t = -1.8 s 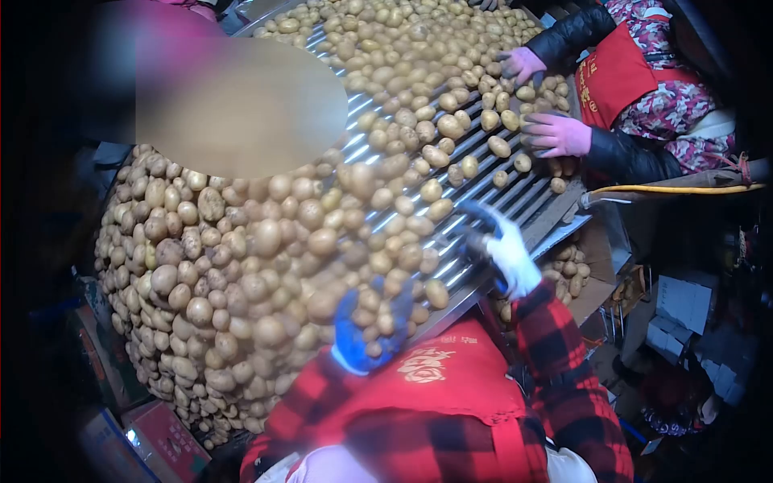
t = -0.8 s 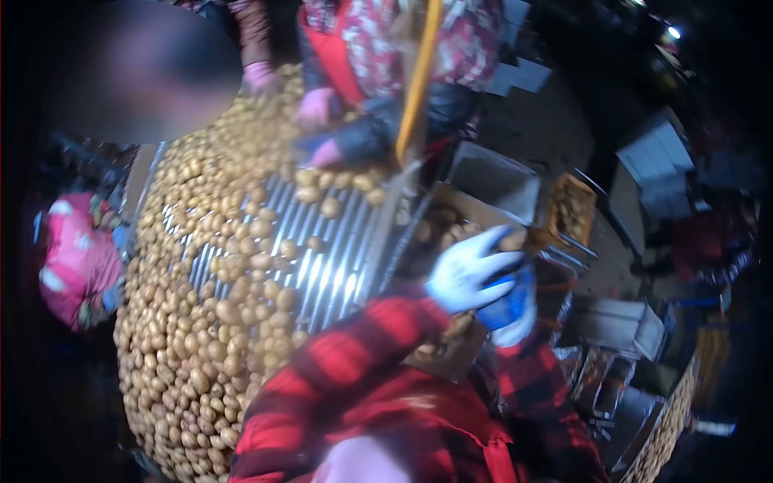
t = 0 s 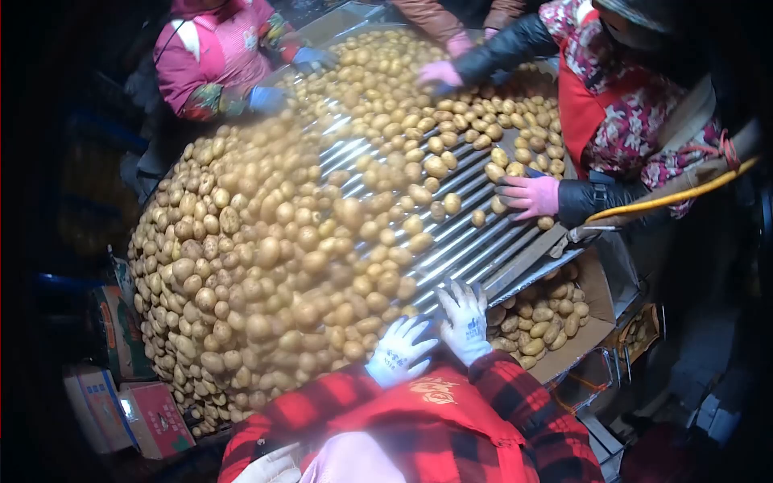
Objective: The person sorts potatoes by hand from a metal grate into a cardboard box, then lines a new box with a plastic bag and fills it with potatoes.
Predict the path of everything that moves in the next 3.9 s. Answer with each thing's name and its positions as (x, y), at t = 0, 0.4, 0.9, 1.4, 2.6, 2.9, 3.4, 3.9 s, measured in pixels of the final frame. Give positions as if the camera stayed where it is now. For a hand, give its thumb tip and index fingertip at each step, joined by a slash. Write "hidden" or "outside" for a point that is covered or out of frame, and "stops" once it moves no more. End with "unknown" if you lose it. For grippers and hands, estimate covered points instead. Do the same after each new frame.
oval tan potato: hidden hidden hidden hidden (353, 267) (354, 270) (402, 304) (447, 367)
oblong yellow potato: hidden hidden hidden hidden (425, 174) (417, 213) (457, 356) (555, 450)
left hand: (426, 361)/(434, 341) (381, 334)/(385, 314) (387, 315)/(385, 280) (390, 315)/(387, 282) (356, 253)/(376, 257) (367, 256)/(386, 260) (397, 279)/(421, 281) (463, 342)/(473, 356)
right hand: (445, 317)/(444, 292) (435, 310)/(437, 293) (406, 257)/(400, 231) (391, 188)/(389, 166) (401, 205)/(411, 182) (425, 216)/(416, 194) (462, 347)/(446, 336) (566, 452)/(568, 433)

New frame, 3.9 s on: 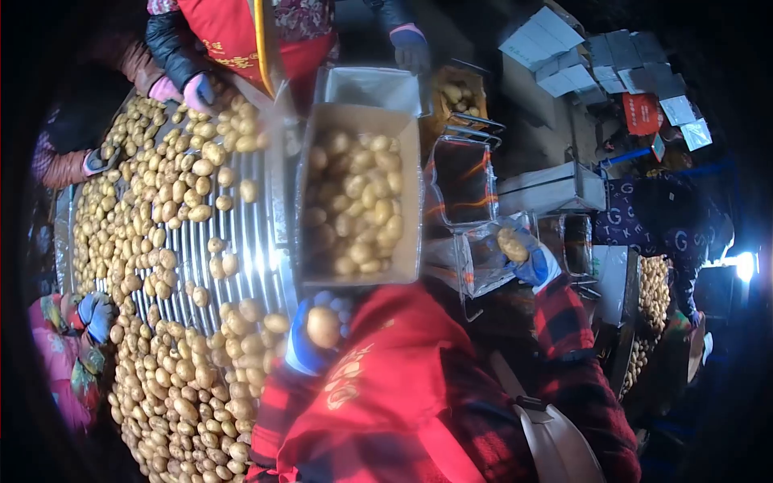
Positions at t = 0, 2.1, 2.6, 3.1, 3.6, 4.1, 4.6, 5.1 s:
oval yellow potato: (277, 322) (277, 322) (294, 390) (304, 372) (274, 384) (237, 395) (267, 365) (294, 318)
handful of round potatoes: hidden hidden hidden hidden (194, 372) (206, 341) (300, 235) (348, 243)
left hand: (304, 297)/(326, 293) (275, 367)/(274, 348) (271, 392)/(265, 368) (284, 383)/(273, 358) (266, 388)/(237, 369) (203, 396)/(200, 370) (242, 364)/(242, 337) (267, 329)/(274, 299)
right hand: (522, 236)/(503, 222) (226, 309)/(214, 302) (247, 411)/(244, 413) (204, 377)/(197, 376) (197, 379)/(194, 376) (193, 331)/(205, 341) (294, 242)/(291, 229) (343, 223)/(332, 230)

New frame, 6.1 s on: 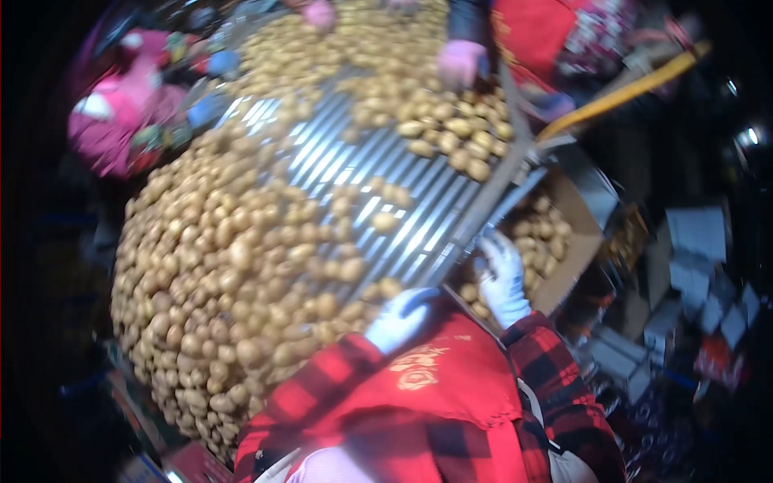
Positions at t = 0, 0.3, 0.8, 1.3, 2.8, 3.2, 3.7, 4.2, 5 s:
oval pale potato: hidden hidden (392, 293) hidden (301, 261) (309, 256) (356, 260) (529, 264) hidden
brownish potato: hidden hidden hidden hidden (261, 128) (308, 161) hidden hidden hidden
left hand: (422, 307)/(432, 294) (398, 312)/(403, 295) (386, 301)/(391, 281) (361, 296)/(373, 285) (311, 252)/(309, 228) (306, 246)/(313, 228) (343, 247)/(370, 236) (433, 288)/(449, 281) (342, 263)/(337, 241)
right hand: (483, 264)/(480, 241) (381, 239)/(359, 221) (327, 248)/(300, 240) (238, 264)/(222, 264) (275, 135)/(262, 119) (294, 155)/(295, 158) (525, 226)/(520, 202) (537, 261)/(530, 246) (415, 227)/(403, 201)

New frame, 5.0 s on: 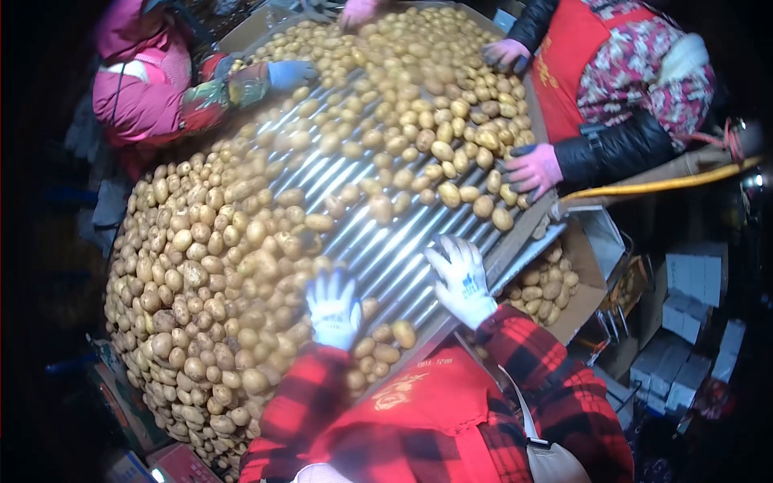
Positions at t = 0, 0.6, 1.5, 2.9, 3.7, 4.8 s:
cardboard box of potatoes: (546, 284) (546, 284) (546, 284) (546, 284) (546, 284) (554, 322)
oblong tan potato: hidden hidden hidden (256, 226) (368, 325) hidden
left hand: (355, 302)/(352, 279) (354, 301)/(346, 279) (353, 305)/(346, 281) (269, 252)/(268, 226) (357, 309)/(371, 291) (463, 393)/(468, 386)
right hand: (435, 278)/(427, 252) (366, 165)/(349, 144) (389, 210)/(385, 197) (489, 388)/(494, 369) (483, 372)/(485, 359) (483, 369)/(484, 359)

